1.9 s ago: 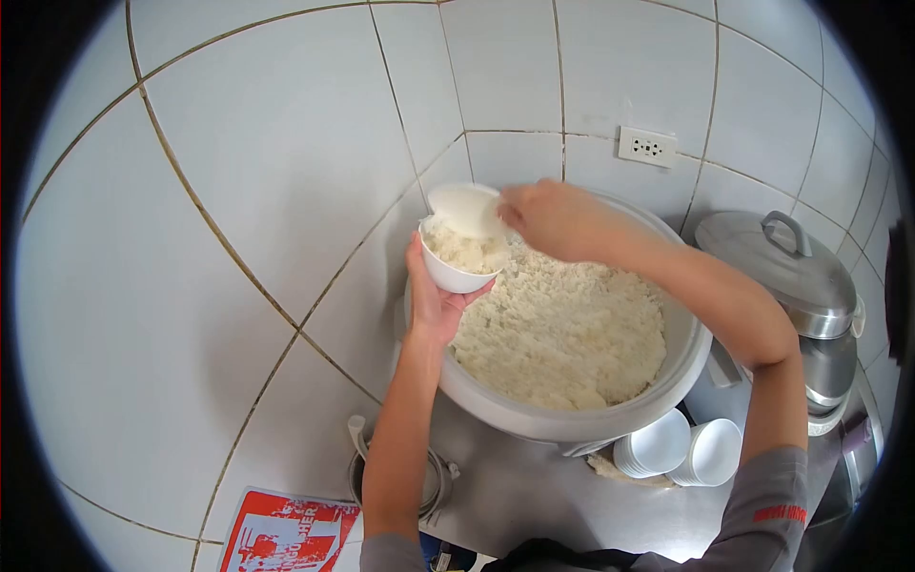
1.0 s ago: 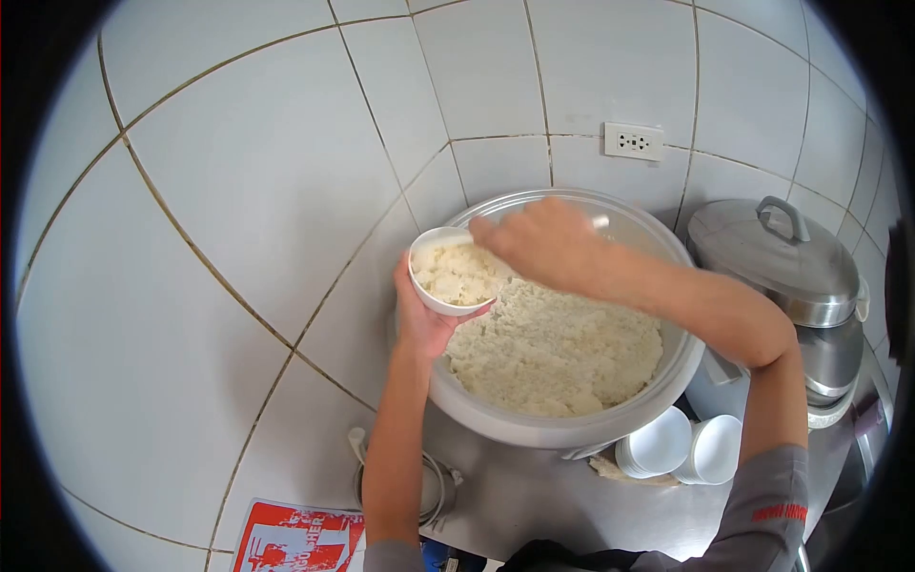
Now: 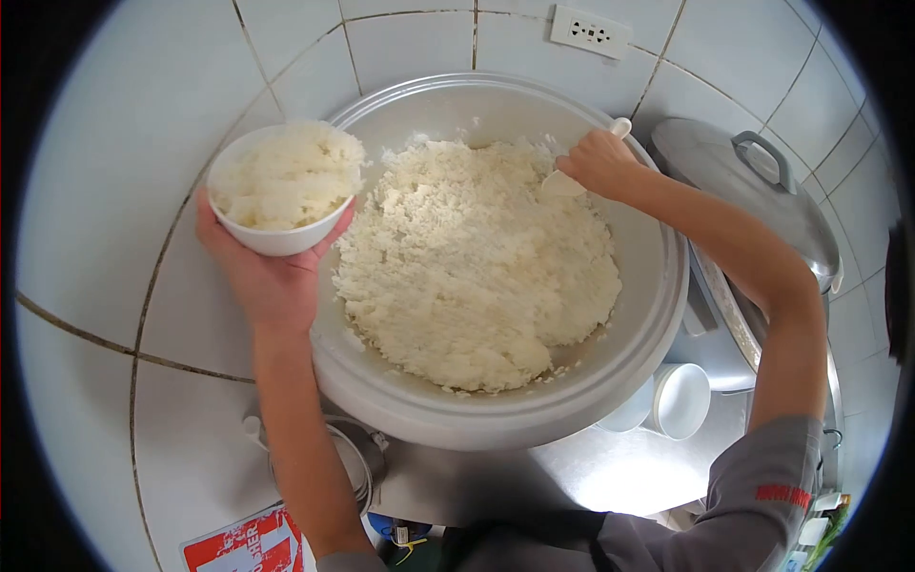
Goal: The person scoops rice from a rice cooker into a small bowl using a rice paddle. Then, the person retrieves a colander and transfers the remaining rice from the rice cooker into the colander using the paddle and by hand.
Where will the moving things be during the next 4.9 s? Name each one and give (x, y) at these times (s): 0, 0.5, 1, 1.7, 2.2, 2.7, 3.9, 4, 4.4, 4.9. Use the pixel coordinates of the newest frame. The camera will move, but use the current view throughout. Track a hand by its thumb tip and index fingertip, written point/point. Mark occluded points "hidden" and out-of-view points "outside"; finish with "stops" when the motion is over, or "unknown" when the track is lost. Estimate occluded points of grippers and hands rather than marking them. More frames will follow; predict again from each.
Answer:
small white bowl of rice: (283, 192) (284, 198) (279, 195) (282, 197) (286, 195) (287, 193) (305, 192) (283, 210) (307, 191) (295, 196)
white plastic rice paddle: (569, 179) (580, 197) (571, 208) (536, 237) (511, 265) (458, 303) (334, 132) (269, 148) (292, 90) (275, 132)
left hand: (203, 191)/(264, 148) (204, 194)/(262, 152) (200, 192)/(260, 152) (206, 193)/(263, 151) (209, 190)/(267, 155) (219, 186)/(274, 154) (216, 179)/(302, 146) (203, 187)/(292, 146) (216, 180)/(304, 143) (200, 188)/(287, 141)
right hand: (588, 169)/(584, 170) (594, 194)/(594, 182) (583, 206)/(585, 195) (546, 233)/(562, 226) (517, 258)/(531, 248) (469, 302)/(492, 291) (388, 133)/(384, 91) (364, 204)/(331, 143) (433, 99)/(372, 53) (391, 104)/(352, 93)

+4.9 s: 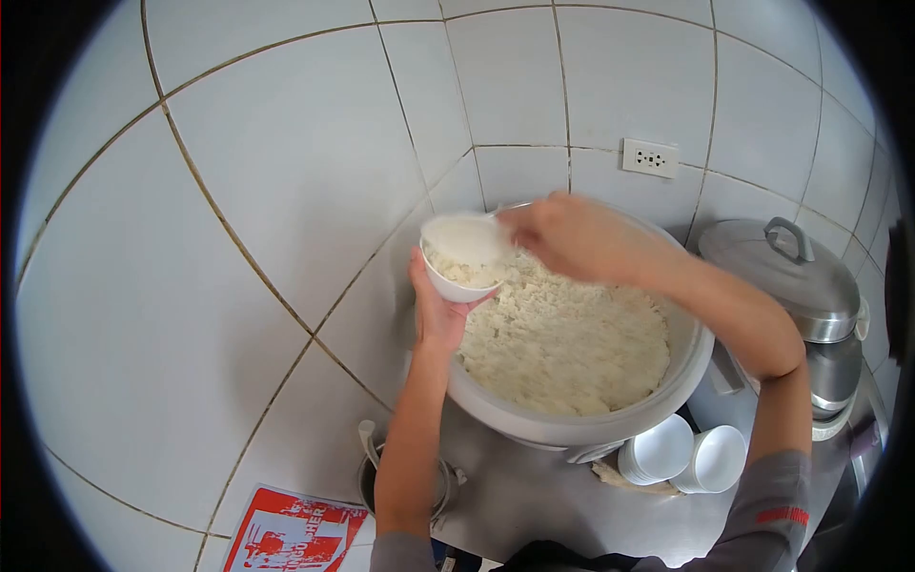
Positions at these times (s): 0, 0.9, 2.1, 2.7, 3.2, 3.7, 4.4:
white plastic rice paddle: (478, 236) (507, 242) (549, 174) (640, 290) (654, 312) (650, 301) (647, 310)
left hand: (410, 250)/(457, 237) (414, 249)/(477, 244) (416, 250)/(480, 244) (430, 253)/(469, 248) stops
right hand: (528, 234)/(510, 225) (546, 232)/(529, 221) (588, 181)/(582, 171) (650, 289)/(645, 285) (671, 313)/(662, 303) (661, 294)/(658, 289) (662, 309)/(655, 305)

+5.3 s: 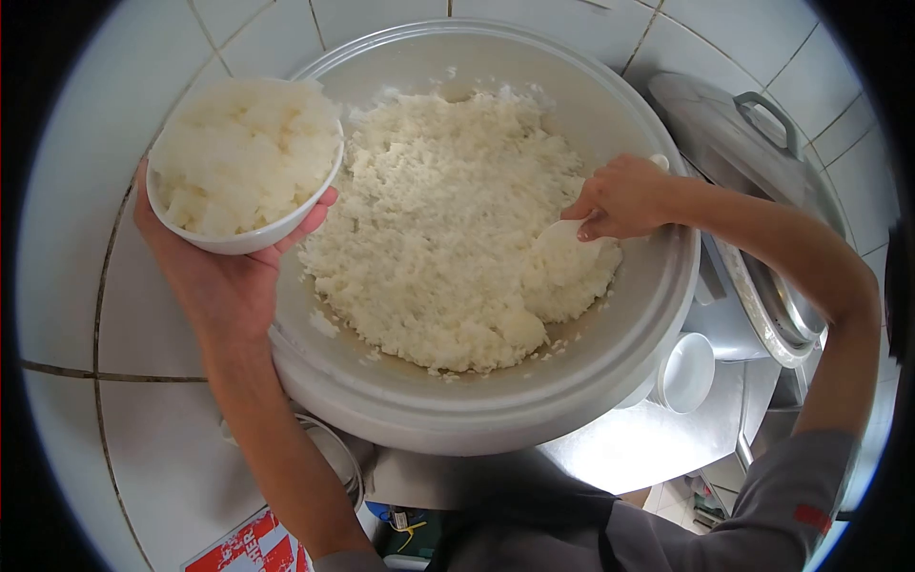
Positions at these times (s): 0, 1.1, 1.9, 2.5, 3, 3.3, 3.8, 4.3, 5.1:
small white bowl of rice: (246, 166) (251, 162) (234, 174) (257, 160) (218, 154) (230, 159) (210, 158) (252, 160) (228, 159)
white plastic rice paddle: (575, 236) (487, 240) (227, 115) (216, 76) (179, 40) (162, 115) outside outside (150, 94)
left hand: (149, 164)/(236, 117) (158, 157)/(237, 118) (137, 178)/(238, 106) (134, 165)/(252, 94) (121, 174)/(242, 94) (125, 181)/(231, 102) (125, 181)/(235, 100) (140, 163)/(273, 98) (129, 166)/(244, 96)
right hand: (589, 237)/(574, 223) (513, 229)/(493, 218) (358, 192)/(250, 110) (544, 129)/outside (383, 42)/outside (394, 72)/outside outside outside (313, 24)/outside

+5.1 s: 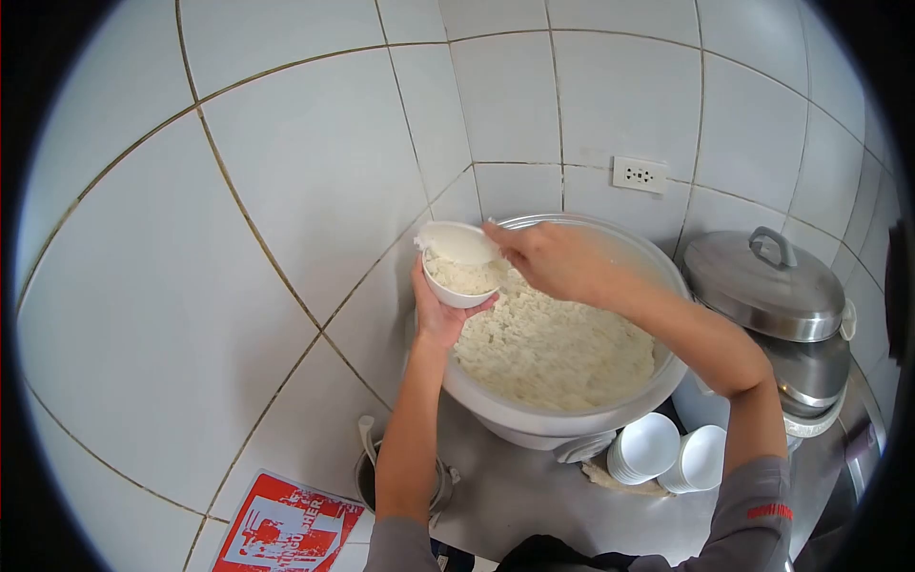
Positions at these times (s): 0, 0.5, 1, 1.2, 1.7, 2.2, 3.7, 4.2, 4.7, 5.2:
small white bowl of rice: (463, 272) (453, 264) (452, 259) (452, 255) (453, 256) (451, 260) (720, 515) (729, 535) (737, 529) (739, 519)
white plastic rice paddle: (469, 243) (473, 245) (510, 214) (487, 241) (488, 237) (454, 254) (759, 497) (785, 509) (772, 518) (802, 506)
left hand: (421, 253)/(471, 249) (407, 257)/(447, 243) (406, 255)/(445, 240) (411, 260)/(437, 243) (417, 258)/(442, 242) (416, 258)/(440, 241) (698, 493)/(716, 487) (722, 506)/(732, 517) (740, 501)/(727, 518) (659, 514)/(662, 521)
right hand: (518, 248)/(493, 222) (523, 283)/(497, 247) (552, 243)/(524, 205) (523, 287)/(509, 242) (529, 258)/(510, 231) (504, 261)/(483, 228) (765, 535)/(776, 503) (789, 533)/(795, 512) (762, 535)/(765, 527) (793, 523)/(793, 518)

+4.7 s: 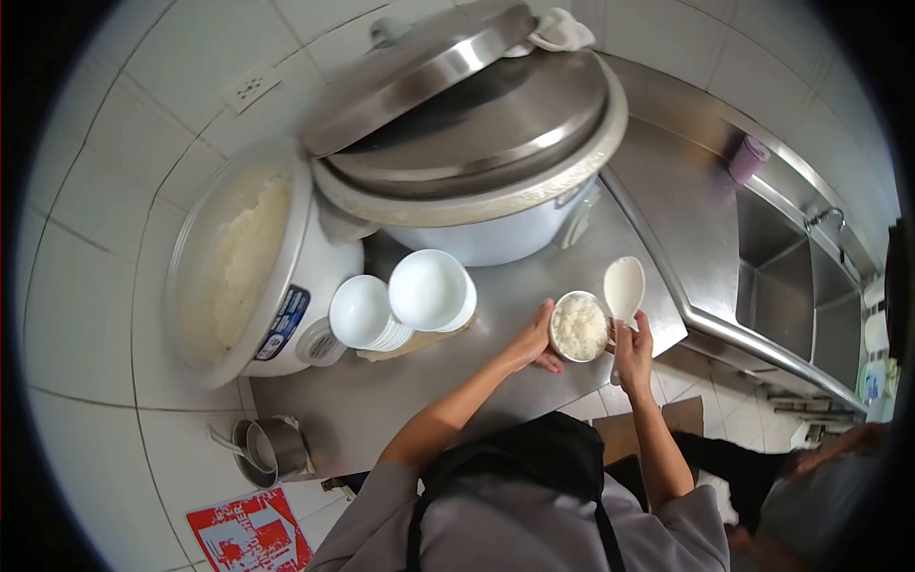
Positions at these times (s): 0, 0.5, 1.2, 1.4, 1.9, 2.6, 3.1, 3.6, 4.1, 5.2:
small white bowl of rice: (579, 327) (573, 310) stops
white plastic rice paddle: (625, 296) (648, 277) (696, 313) (710, 287) (746, 295) (764, 428) (776, 454) (671, 414) (522, 362) (673, 429)
left hand: (549, 299)/(563, 317) (438, 364)/(463, 363) (465, 434)/(479, 432) (554, 434)/(560, 427) (590, 459)/(587, 452) (600, 532)/(601, 531) (647, 467)/(643, 465) (623, 474)/(626, 469) (610, 445)/(612, 439) (645, 495)/(649, 493)
right hand: (622, 323)/(625, 309) (644, 306)/(648, 293) (718, 323)/(677, 320) (730, 293)/(693, 301) (740, 309)/(724, 311) (757, 442)/(761, 447) (768, 464)/(770, 465) (682, 422)/(682, 403) (529, 375)/(532, 358) (682, 436)/(680, 419)

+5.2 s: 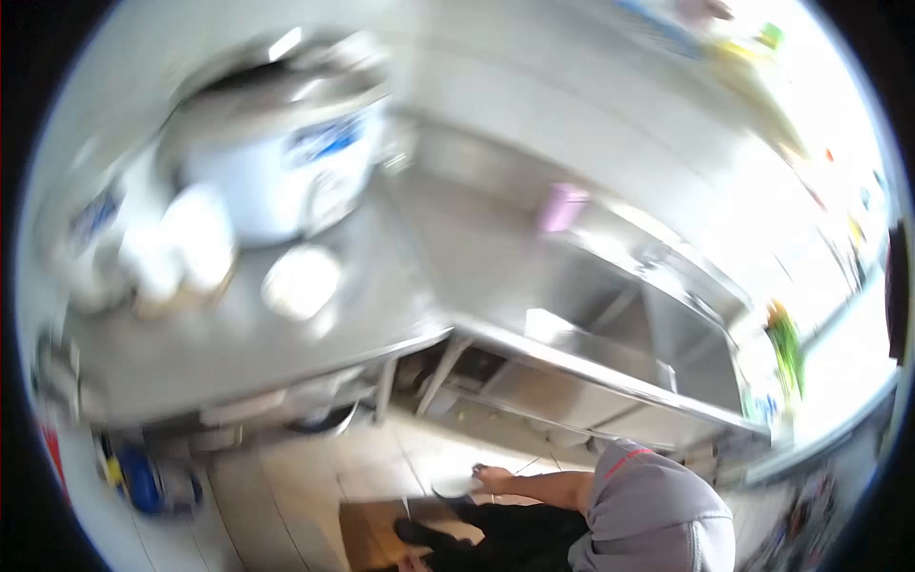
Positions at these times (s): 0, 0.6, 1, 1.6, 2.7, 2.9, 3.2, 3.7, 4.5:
white plastic rice paddle: (457, 486) (655, 518) (694, 535) (702, 562) (766, 540) (770, 546) (755, 567) outside hidden
left hand: (413, 555)/(423, 556) (573, 502)/(568, 503) (679, 493)/(675, 493) (746, 476)/(742, 480) (754, 475)/(752, 474) (772, 485)/(769, 487) (781, 507)/(778, 508) (777, 519)/(774, 518) (788, 558)/(786, 556)
right hand: (471, 494)/(469, 477) (653, 532)/(657, 532) (689, 538)/(685, 546) (700, 559)/(693, 567) (766, 535)/(762, 540) (772, 540)/(765, 545) (757, 561)/(751, 567) (775, 571)/outside unknown

